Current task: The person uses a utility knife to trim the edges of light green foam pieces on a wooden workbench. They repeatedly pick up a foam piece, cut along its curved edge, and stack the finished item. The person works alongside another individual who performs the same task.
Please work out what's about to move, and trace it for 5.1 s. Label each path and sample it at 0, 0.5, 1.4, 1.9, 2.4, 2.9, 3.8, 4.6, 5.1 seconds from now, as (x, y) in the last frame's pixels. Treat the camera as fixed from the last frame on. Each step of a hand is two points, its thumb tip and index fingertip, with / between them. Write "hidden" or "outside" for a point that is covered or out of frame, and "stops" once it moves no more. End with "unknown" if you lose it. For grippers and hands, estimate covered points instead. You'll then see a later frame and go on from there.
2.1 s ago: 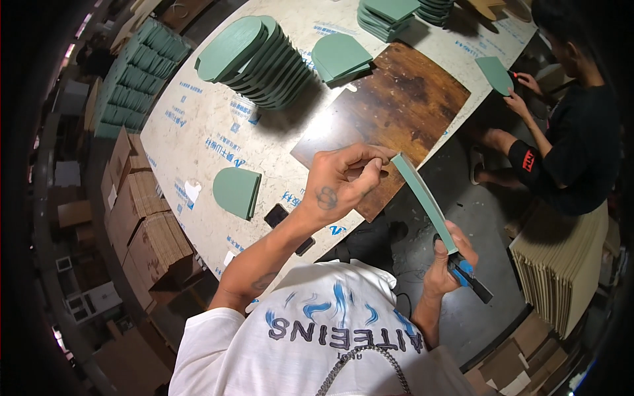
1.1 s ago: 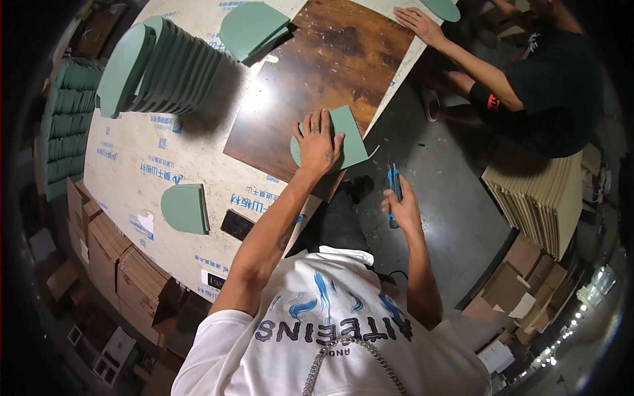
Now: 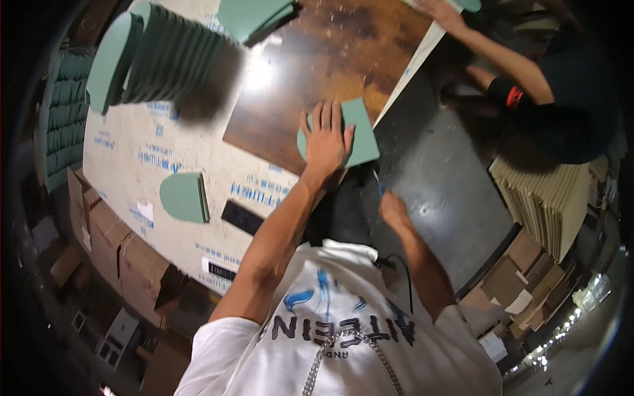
light green arch-shaped piece: (347, 134) (348, 137) (359, 166) (344, 97) (337, 102) (341, 101) (338, 101) (333, 106) (332, 107)
blue and black utility knife: (381, 190) (386, 151) (451, 198) (410, 135) (391, 148) (387, 151) (377, 112) (379, 124) (380, 122)
left hand: (351, 127)/(336, 103) (345, 127)/(319, 109) (309, 151)/(306, 137) (313, 112)/(329, 104) (324, 86)/(312, 66) (335, 83)/(319, 64) (326, 89)/(317, 77) (325, 90)/(310, 73) (325, 90)/(311, 74)
right hand: (383, 201)/(384, 198) (370, 150)/(377, 140) (409, 190)/(428, 166) (400, 125)/(399, 116) (389, 151)/(388, 142) (389, 168)/(396, 152) (382, 125)/(384, 109) (380, 137)/(388, 123) (383, 135)/(390, 122)

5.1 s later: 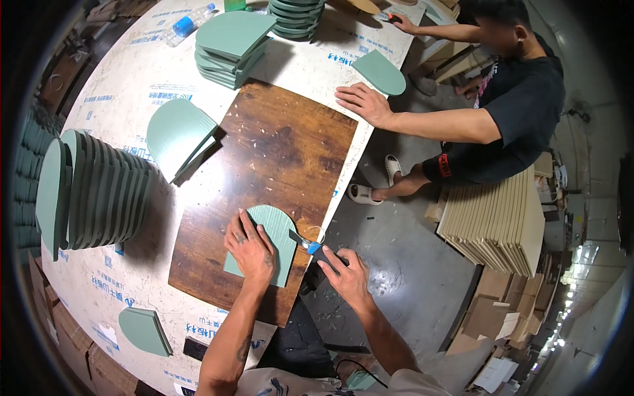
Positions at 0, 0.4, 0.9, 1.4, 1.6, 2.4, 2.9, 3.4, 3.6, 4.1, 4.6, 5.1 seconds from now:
light green arch-shaped piece: (267, 244) (272, 244) (270, 234) (269, 234) (277, 235) (271, 239) (272, 241) (281, 252) (279, 250) (278, 250) (278, 249) (303, 257)
blue and black utility knife: (317, 250) (312, 234) (319, 249) (309, 228) (315, 235) (316, 232) (327, 261) (325, 259) (325, 262) (325, 203) (368, 249) (338, 269)
left hand: (258, 226)/(242, 210) (263, 230)/(244, 211) (260, 216)/(244, 202) (259, 219)/(249, 206) (273, 218)/(268, 201) (268, 219)/(266, 205) (266, 222)/(244, 207) (277, 226)/(273, 207) (263, 227)/(256, 215) (262, 227)/(255, 213) (259, 227)/(250, 215) (282, 253)/(268, 240)
right hand: (322, 263)/(327, 249) (318, 247)/(320, 233) (323, 266)/(326, 251) (316, 240)/(319, 224) (321, 251)/(325, 236) (320, 245)/(323, 230) (332, 274)/(335, 260) (330, 271)/(331, 257) (329, 274)/(331, 260) (327, 214)/(335, 202) (365, 240)/(354, 242) (321, 272)/(325, 274)

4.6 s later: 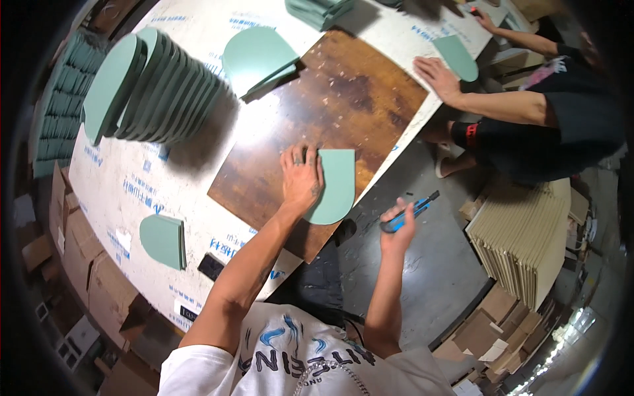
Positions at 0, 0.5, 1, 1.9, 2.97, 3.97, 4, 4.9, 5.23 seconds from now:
light green arch-shaped piece: (330, 185) (348, 201) (370, 244) (380, 245) (328, 261) (288, 258) (287, 257) (278, 274) (274, 271)
blue and black utility knife: (410, 212) (376, 224) (400, 268) (409, 277) (399, 246) (353, 265) (350, 264) (332, 272) (332, 270)
left hand: (318, 160)/(313, 146) (331, 191)/(321, 176) (334, 221)/(324, 189) (314, 230)/(313, 204) (271, 266)/(283, 260) (254, 279)/(262, 265) (253, 279)/(260, 265) (239, 261)/(243, 257) (239, 262)/(241, 249)
right hand: (410, 202)/(400, 201) (360, 222)/(362, 225) (386, 264)/(389, 265) (400, 271)/(398, 271) (374, 263)/(376, 260) (327, 278)/(329, 258) (323, 283)/(327, 261) (318, 299)/(321, 277) (317, 296)/(318, 275)

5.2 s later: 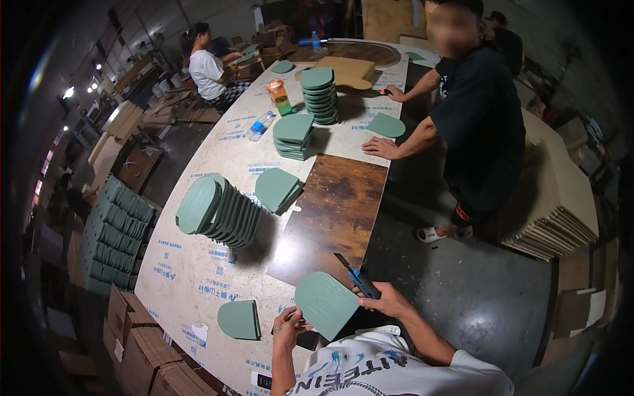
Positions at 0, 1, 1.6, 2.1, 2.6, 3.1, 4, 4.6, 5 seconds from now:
light green arch-shaped piece: (326, 305) (321, 298) (322, 298) (323, 297) (329, 297) (335, 291) (342, 270) (348, 254) (346, 244)
blue and black utility knife: (361, 281) (358, 280) (359, 279) (359, 277) (359, 275) (363, 271) (368, 258) (376, 249) (371, 244)
left hand: (300, 312)/(300, 307) (307, 320)/(294, 301) (307, 320)/(294, 300) (307, 317)/(295, 300) (312, 318)/(303, 303) (315, 307)/(313, 297) (331, 297)/(331, 291) (340, 258)/(328, 242) (340, 240)/(330, 225)
right hand: (358, 301)/(355, 292) (355, 301)/(352, 291) (354, 301)/(352, 290) (355, 299)/(354, 288) (356, 298)/(354, 288) (361, 292)/(362, 285) (368, 275)/(372, 278) (373, 261)/(378, 261) (367, 256)/(372, 259)

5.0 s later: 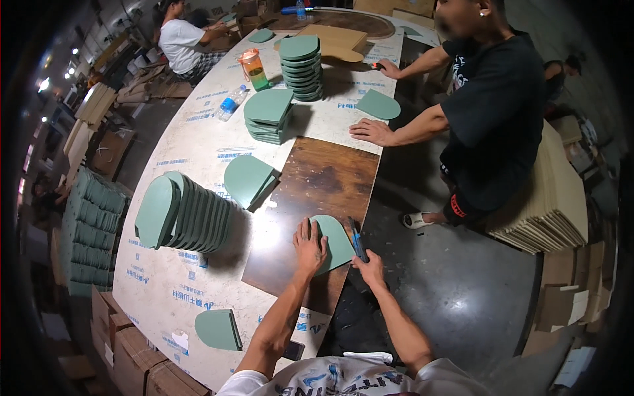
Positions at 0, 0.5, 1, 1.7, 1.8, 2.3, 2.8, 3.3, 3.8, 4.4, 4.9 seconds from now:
blue and black utility knife: (358, 243) (364, 245) (360, 243) (350, 243) (349, 241) (354, 243) (377, 265) (372, 268) (369, 261) (367, 258) (363, 238)
left hand: (324, 239)/(312, 222) (323, 235)/(316, 220) (322, 236)/(316, 221) (320, 236)/(312, 221) (320, 236)/(313, 221) (323, 236)/(316, 221) (323, 226)/(317, 211) stops
right hand: (354, 256)/(360, 259) (356, 255)/(360, 258) (356, 255)/(361, 258) (350, 254)/(359, 246) (350, 253)/(358, 245) (354, 259)/(362, 247) (374, 273)/(379, 260) (376, 279)/(378, 264) (374, 271)/(375, 256) (371, 269)/(374, 254) (368, 247)/(370, 235)

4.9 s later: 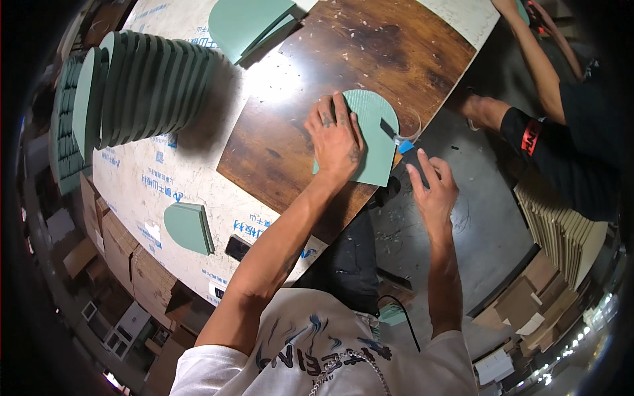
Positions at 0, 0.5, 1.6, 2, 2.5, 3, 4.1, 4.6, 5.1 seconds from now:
light green arch-shaped piece: (363, 139) (358, 138) (362, 140) (352, 133) (355, 138) (356, 141) (365, 209) (351, 247) (308, 282)
blue and black utility knife: (408, 152) (409, 171) (413, 151) (406, 179) (408, 153) (399, 141) (419, 197) (449, 215) (440, 266)
left hand: (352, 116)/(338, 93) (358, 105)/(341, 84) (359, 117)/(359, 101) (342, 103)/(319, 91) (355, 107)/(348, 88) (340, 113)/(334, 98) (347, 185)/(326, 162) (294, 229)/(319, 221) (238, 281)/(270, 260)
right hand: (411, 168)/(421, 153) (411, 185)/(421, 170) (411, 166)/(423, 150) (407, 194)/(418, 178) (410, 168)/(419, 151) (401, 157)/(411, 141) (398, 207)/(402, 200) (404, 243)/(414, 225) (386, 289)/(380, 274)

